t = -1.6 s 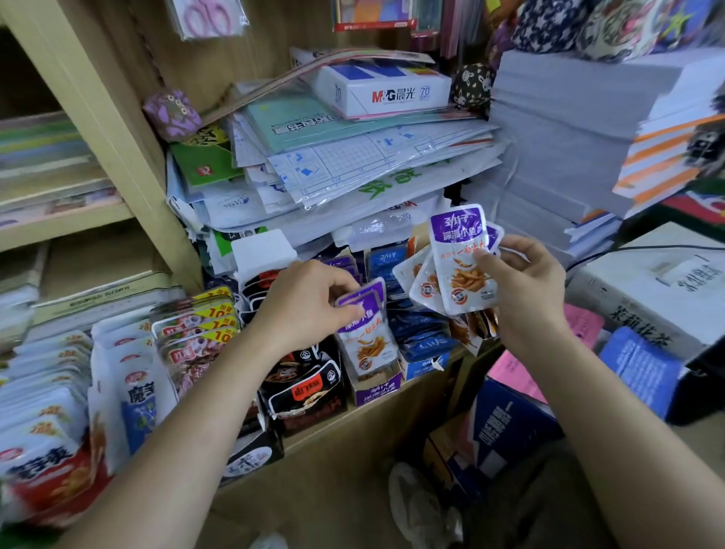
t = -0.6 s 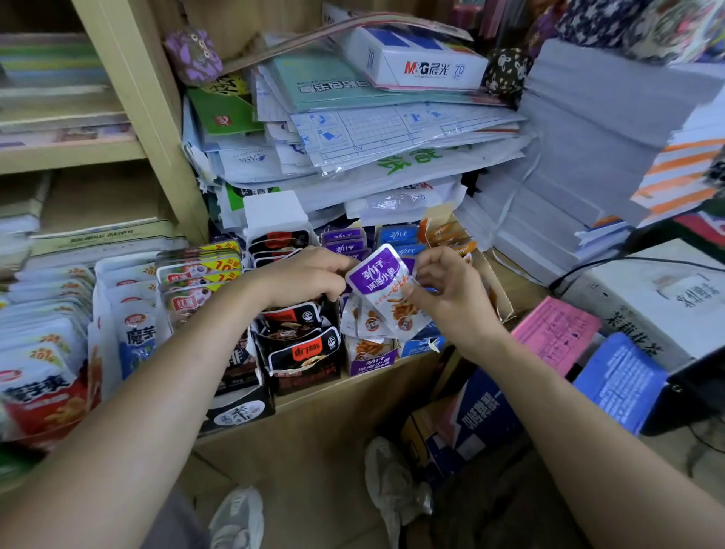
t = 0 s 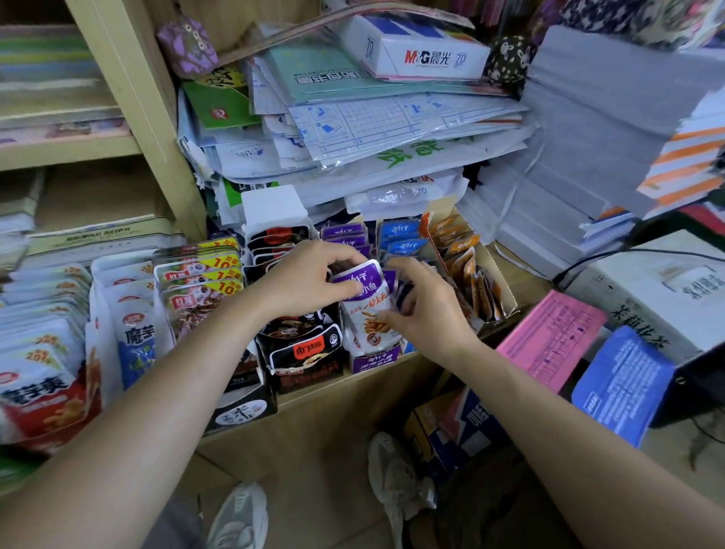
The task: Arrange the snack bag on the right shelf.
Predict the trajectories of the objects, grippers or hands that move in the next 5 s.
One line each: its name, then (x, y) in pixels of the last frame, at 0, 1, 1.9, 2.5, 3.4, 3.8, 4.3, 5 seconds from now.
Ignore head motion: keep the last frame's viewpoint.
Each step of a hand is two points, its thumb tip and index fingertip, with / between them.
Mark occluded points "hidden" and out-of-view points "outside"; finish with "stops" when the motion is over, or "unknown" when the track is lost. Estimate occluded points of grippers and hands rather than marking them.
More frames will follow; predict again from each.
bunch of purple and white snack packets: (368, 303) (374, 322) (381, 336) (381, 346) (387, 379) (379, 385) (382, 385) (392, 366)
purple snack display box: (365, 317) (365, 317) (365, 298) (365, 305) (372, 337) (369, 334) (371, 333) (380, 330)
left hand: (362, 285)/(372, 268) (371, 314)/(374, 280) (361, 283)/(375, 262) (367, 304)/(378, 284) (373, 345)/(357, 320) (374, 353)/(365, 303) (381, 346)/(364, 311) (375, 295)/(374, 289)
right hand: (378, 308)/(386, 263) (391, 324)/(386, 299) (384, 365)/(368, 319) (381, 375)/(370, 335) (386, 425)/(383, 369) (380, 418)/(378, 363) (382, 424)/(380, 366) (402, 363)/(398, 330)

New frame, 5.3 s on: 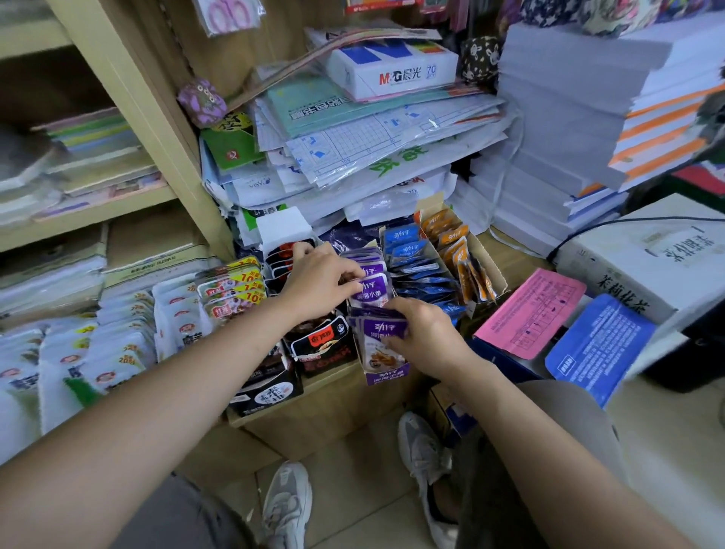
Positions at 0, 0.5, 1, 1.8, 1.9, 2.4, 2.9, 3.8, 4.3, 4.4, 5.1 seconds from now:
bunch of purple and white snack packets: (382, 340) (380, 318) (377, 315) (380, 318) (382, 317) (376, 320) (379, 323) (379, 325) (371, 309) stops
purple snack display box: (375, 318) (375, 318) (375, 318) (375, 318) (375, 318) (375, 318) (375, 318) (375, 318) (368, 309) (365, 303) (368, 293)
left hand: (369, 280)/(369, 272) (366, 270)/(368, 258) (349, 271)/(354, 259) (367, 304)/(362, 259) (365, 302)/(360, 259) (365, 305)/(356, 261) (370, 305)/(362, 262) (362, 312)/(359, 292) (317, 359)/(321, 327) (313, 355)/(321, 325) (375, 366)/(375, 341)
right hand: (384, 340)/(380, 303) (384, 314)/(378, 278) (380, 317)/(388, 264) (379, 314)/(392, 252) (377, 313)/(402, 251) (381, 312)/(383, 262) (383, 320)/(389, 261) (395, 345)/(393, 308) (358, 418)/(362, 353) (357, 410)/(359, 347) (439, 349)/(438, 341)

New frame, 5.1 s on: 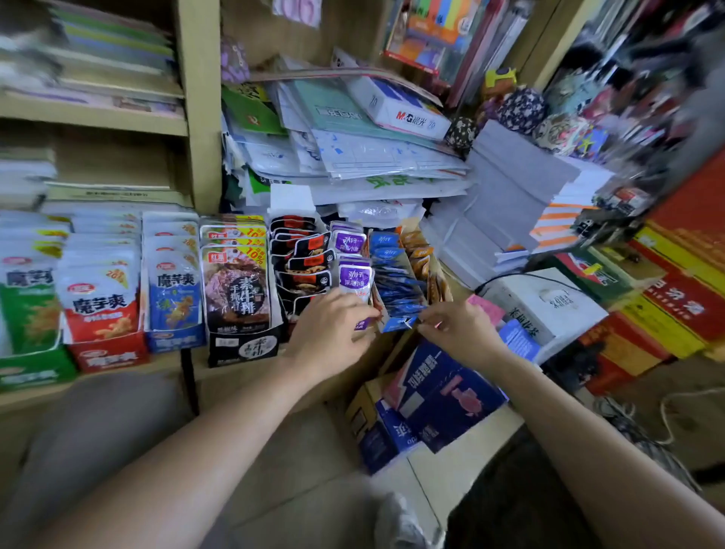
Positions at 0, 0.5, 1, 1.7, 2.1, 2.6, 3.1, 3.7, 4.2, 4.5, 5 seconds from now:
blue and white snack packet: hidden hidden hidden hidden hidden (384, 251) (386, 245) (387, 250) (405, 235) (402, 225) (402, 206)
blue and white snack packet: hidden hidden hidden hidden hidden hidden hidden hidden (405, 246) (391, 241) (415, 232)
left hand: (371, 331)/(373, 310) (421, 295)/(418, 269) (417, 266)/(410, 269) (390, 265)/(397, 256) (394, 249)/(393, 241) (374, 241)/(384, 243) (381, 237)/(382, 232) (371, 233)/(387, 238) (392, 245)/(388, 234) (385, 222)/(382, 219) (385, 201)/(382, 199)
right hand: (421, 326)/(419, 321) (432, 304)/(431, 274) (464, 290)/(465, 275) (406, 278)/(405, 271) (407, 268)/(409, 280) (404, 260)/(403, 256) (397, 253)/(406, 247) (397, 247)/(395, 251) (431, 232)/(426, 236) (421, 234)/(418, 228) (430, 224)/(427, 226)

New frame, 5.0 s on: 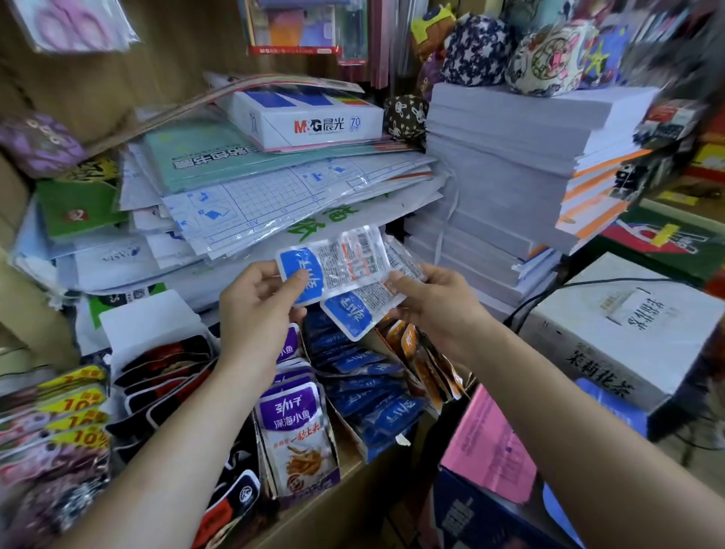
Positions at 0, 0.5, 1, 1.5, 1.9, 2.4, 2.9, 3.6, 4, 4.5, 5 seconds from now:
blue and white snack packet: (333, 265) (318, 275) (316, 272) (320, 321) (301, 276) (315, 297) hidden hidden hidden hidden hidden
blue and white snack packet: (372, 294) (385, 292) (400, 279) (412, 267) (414, 266) (408, 261) (351, 286) (330, 318) hidden hidden hidden
left hand: (300, 271)/(295, 268) (282, 264)/(290, 256) (289, 280)/(279, 256) (299, 306)/(317, 277) (277, 276)/(283, 247) (297, 291)/(307, 264) (336, 283)/(330, 251) (326, 327)/(333, 301) (326, 332)/(330, 326) (348, 341)/(344, 343) (334, 323)/(330, 326)
right hand: (390, 276)/(387, 278) (398, 283)/(396, 282) (413, 270)/(409, 268) (424, 272)/(428, 264) (430, 265)/(428, 259) (414, 283)/(415, 263) (365, 300)/(371, 287) (393, 384)/(381, 366) (389, 373)/(379, 368) (403, 368)/(395, 367) (385, 367)/(376, 369)

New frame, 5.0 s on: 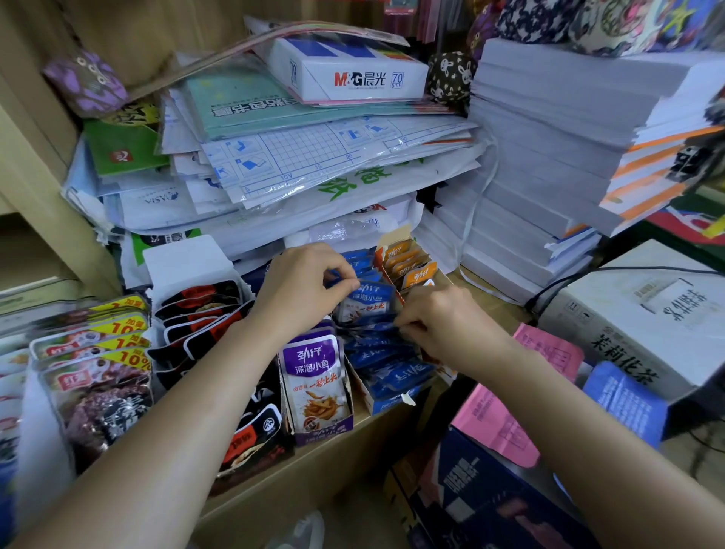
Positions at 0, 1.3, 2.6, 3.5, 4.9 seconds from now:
left hand: (360, 282)/(356, 284) (372, 314)/(359, 289) (372, 314)/(369, 281) (357, 297)/(351, 284) (378, 327)/(378, 299)
right hand: (405, 329)/(396, 330) (384, 305)/(389, 302) (384, 311)/(393, 297) (397, 358)/(386, 337) (399, 354)/(396, 351)

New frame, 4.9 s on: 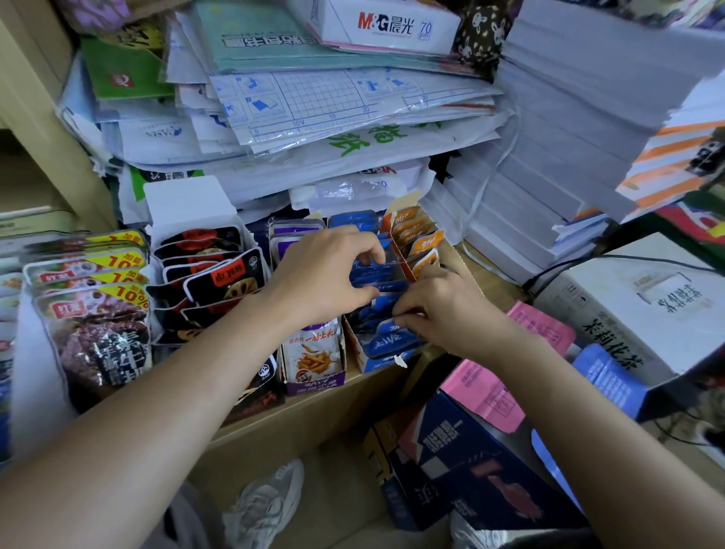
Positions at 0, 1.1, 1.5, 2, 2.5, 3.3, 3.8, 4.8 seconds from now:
blue and white snack packet: (389, 338) (398, 325) (397, 331) (397, 336) (400, 312) (399, 335) (405, 320) (394, 327)
left hand: (379, 289)/(381, 261) (384, 292)/(392, 260) (384, 293)/(389, 253) (352, 302)/(364, 276) (353, 282)/(378, 274) (375, 305)/(383, 280) (368, 281)/(362, 289) (379, 293)/(372, 289)
right hand: (396, 317)/(393, 314) (420, 295)/(422, 298) (417, 310)/(422, 274) (407, 326)/(400, 298) (412, 296)/(407, 272) (411, 323)/(403, 289) (416, 297)/(406, 284) (407, 328)/(399, 297)

